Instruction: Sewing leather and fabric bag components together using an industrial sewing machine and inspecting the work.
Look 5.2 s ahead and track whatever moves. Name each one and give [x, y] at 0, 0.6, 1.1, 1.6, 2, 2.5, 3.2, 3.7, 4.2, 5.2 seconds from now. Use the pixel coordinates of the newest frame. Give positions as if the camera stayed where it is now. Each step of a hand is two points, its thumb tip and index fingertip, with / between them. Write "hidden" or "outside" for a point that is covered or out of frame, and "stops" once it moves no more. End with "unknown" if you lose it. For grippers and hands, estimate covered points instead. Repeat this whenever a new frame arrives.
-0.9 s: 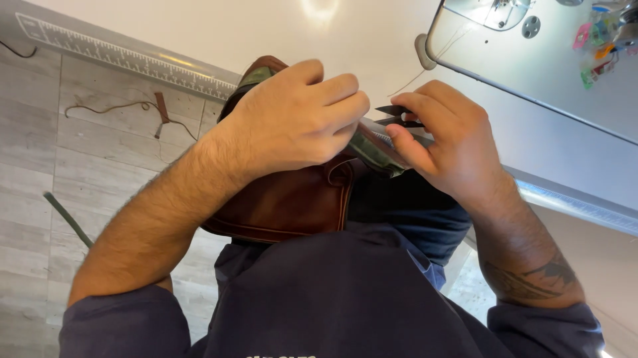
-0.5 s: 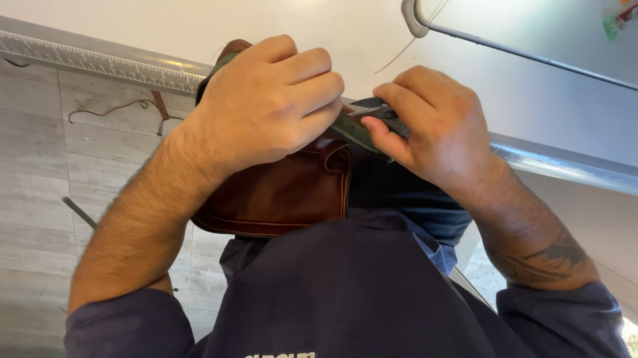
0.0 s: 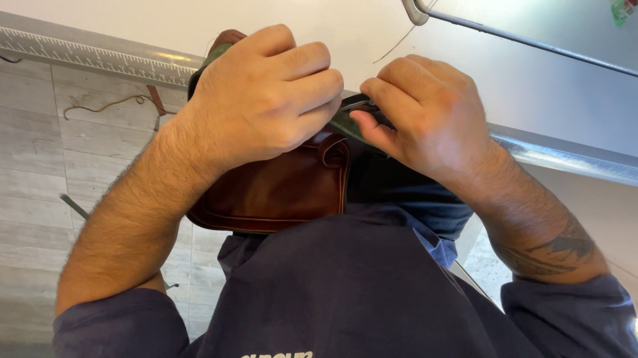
brown leather and green fabric zip bag: [287, 166] [286, 162] [273, 152] [257, 185] [242, 185] [184, 179] [172, 183] [249, 172] [322, 193] [114, 344]
black thread snips: [363, 103] [374, 105] [401, 146] [403, 167] [394, 167] [244, 86] [275, 59] [437, 167] [520, 185] [537, 76]
left hand: [337, 74]/[316, 100] [334, 70]/[316, 93] outside [173, 121]/[186, 83] [190, 102]/[198, 111] [145, 72]/[146, 96] [127, 75]/[134, 81] [274, 141]/[293, 135] [207, 96]/[269, 110] outside
right hand: [350, 104]/[370, 89] [364, 109]/[382, 95] [370, 137]/[376, 135] [368, 164]/[380, 165] [364, 167]/[376, 161] [228, 94]/[235, 78] [255, 65]/[256, 44] [423, 159]/[433, 146] [515, 176]/[509, 164] [510, 91]/[529, 63]

